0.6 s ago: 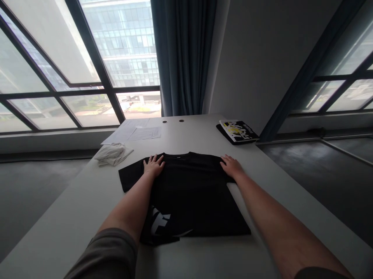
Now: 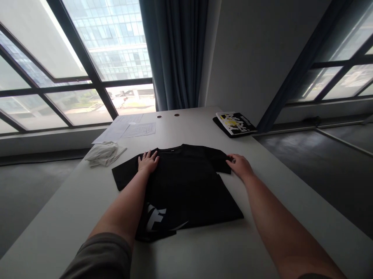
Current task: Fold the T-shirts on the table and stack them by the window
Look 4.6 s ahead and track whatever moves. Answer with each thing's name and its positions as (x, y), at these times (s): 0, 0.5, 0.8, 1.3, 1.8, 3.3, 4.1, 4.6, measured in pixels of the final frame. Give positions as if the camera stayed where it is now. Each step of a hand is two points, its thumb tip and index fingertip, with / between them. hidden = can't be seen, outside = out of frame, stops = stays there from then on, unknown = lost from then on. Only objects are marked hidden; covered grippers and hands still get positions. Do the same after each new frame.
black Nike T-shirt: (183, 186) (183, 186) (183, 186) (182, 186) (183, 182) (181, 178) stops
left hand: (159, 157)/(156, 151) (158, 156)/(156, 152) (157, 156)/(156, 152) (158, 157)/(156, 152) (160, 155)/(157, 149) (126, 173)/(124, 168) (127, 172)/(124, 168) (127, 169)/(124, 160)
right hand: (228, 160)/(226, 156) (226, 161)/(220, 161) (221, 166)/(215, 163) (225, 158)/(228, 150) (214, 161)/(216, 153) (227, 154)/(228, 152) (201, 159)/(197, 148) (204, 163)/(202, 157)

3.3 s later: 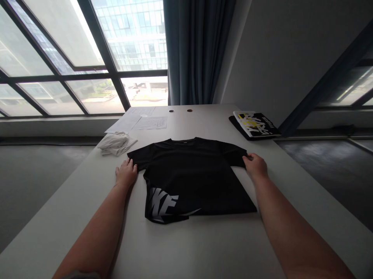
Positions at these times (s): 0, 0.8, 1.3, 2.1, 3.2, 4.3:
black Nike T-shirt: (190, 177) (189, 177) (188, 177) (189, 176) (190, 165) (190, 169)
left hand: (135, 165)/(134, 159) (136, 164)/(133, 160) (136, 162)/(134, 152) (160, 170)/(159, 159) (149, 181)/(148, 175) (140, 186)/(141, 171)
right hand: (244, 157)/(245, 155) (215, 160)/(211, 147) (217, 164)/(214, 157) (217, 165)/(214, 157) (223, 171)/(220, 164) (240, 193)/(245, 175)

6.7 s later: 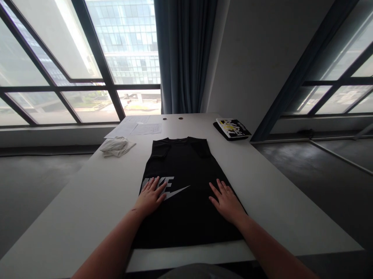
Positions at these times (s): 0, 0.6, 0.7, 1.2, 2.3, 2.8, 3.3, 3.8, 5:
black Nike T-shirt: (186, 184) (185, 178) (184, 176) (184, 175) (180, 175) (177, 176) (179, 173) (179, 174) (177, 171)
left hand: (165, 195)/(166, 182) (165, 187)/(166, 176) (165, 185)/(166, 174) (149, 193)/(144, 183) (145, 174)/(143, 170) (151, 176)/(149, 171) (152, 180)/(151, 172) (149, 182)/(149, 172) (150, 188)/(155, 184)
right hand: (210, 197)/(210, 183) (207, 188)/(207, 176) (206, 186)/(206, 174) (204, 185)/(205, 174) (205, 184)/(205, 174) (153, 154)/(154, 153) (149, 149)/(149, 146) (147, 150)/(148, 146) (164, 136)/(163, 137)

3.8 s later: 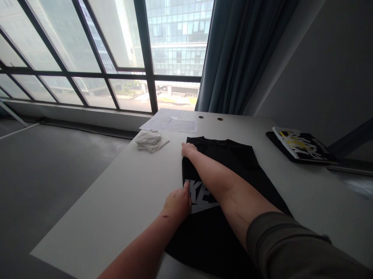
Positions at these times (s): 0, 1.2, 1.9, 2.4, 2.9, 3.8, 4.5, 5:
left hand: (187, 196)/(186, 182) (196, 215)/(202, 209) (224, 246)/(228, 218) (227, 255)/(229, 225) (214, 220)/(207, 197) (215, 224)/(226, 212) outside (215, 264)/(234, 273)
right hand: (182, 151)/(182, 147) (204, 139)/(202, 140) (208, 150)/(211, 145) (210, 155)/(212, 148) (197, 145)/(199, 139) (255, 153)/(250, 152) (251, 156)/(247, 152) (236, 139)/(231, 140)

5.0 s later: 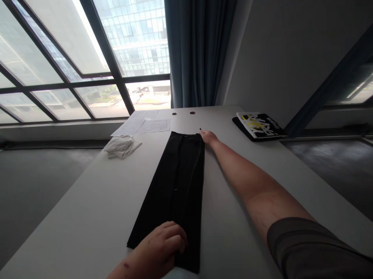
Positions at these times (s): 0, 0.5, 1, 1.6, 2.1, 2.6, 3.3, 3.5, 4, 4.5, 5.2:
black Nike T-shirt: (180, 186) (178, 185) (179, 186) (178, 187) (181, 188) (187, 189) (187, 190) (187, 190) (187, 190) (186, 194) (186, 177)
left hand: (167, 253)/(181, 256) (170, 242)/(179, 219) (183, 269)/(190, 237) (180, 238)/(185, 233) (146, 249)/(162, 235) (155, 246)/(166, 237) (151, 255)/(159, 255) (153, 258)/(165, 253) (154, 254)/(168, 247) (154, 253)/(167, 249) (164, 192)/(162, 178)
right hand: (200, 131)/(198, 131) (186, 144)/(188, 139) (197, 146)/(195, 141) (199, 267)/(186, 230) (212, 250)/(194, 241) (227, 245)/(214, 239) (229, 243)/(216, 239) (230, 245)/(216, 239) (231, 245)/(215, 237) (229, 249)/(220, 244) (213, 192)/(212, 187)

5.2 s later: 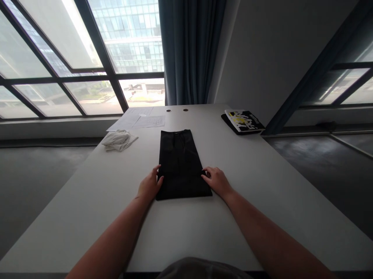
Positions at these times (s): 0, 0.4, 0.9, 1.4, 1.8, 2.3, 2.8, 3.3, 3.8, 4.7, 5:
left hand: (162, 177)/(160, 165) (159, 177)/(159, 172) (159, 175)/(160, 171) (159, 174)/(159, 174) (158, 174)/(160, 172) (193, 175)/(197, 169) (191, 173)/(192, 172) (180, 172)/(181, 168) (159, 181)/(159, 177) (162, 175)/(161, 169) (160, 174)/(160, 170)
right hand: (203, 175)/(202, 172) (206, 174)/(206, 174) (206, 173)/(203, 171) (175, 175)/(171, 169) (188, 167)/(183, 164) (204, 172)/(201, 169) (203, 171)/(202, 170) (204, 169)/(202, 170) (188, 191)/(184, 189) (169, 175)/(165, 167) (171, 177)/(171, 174)

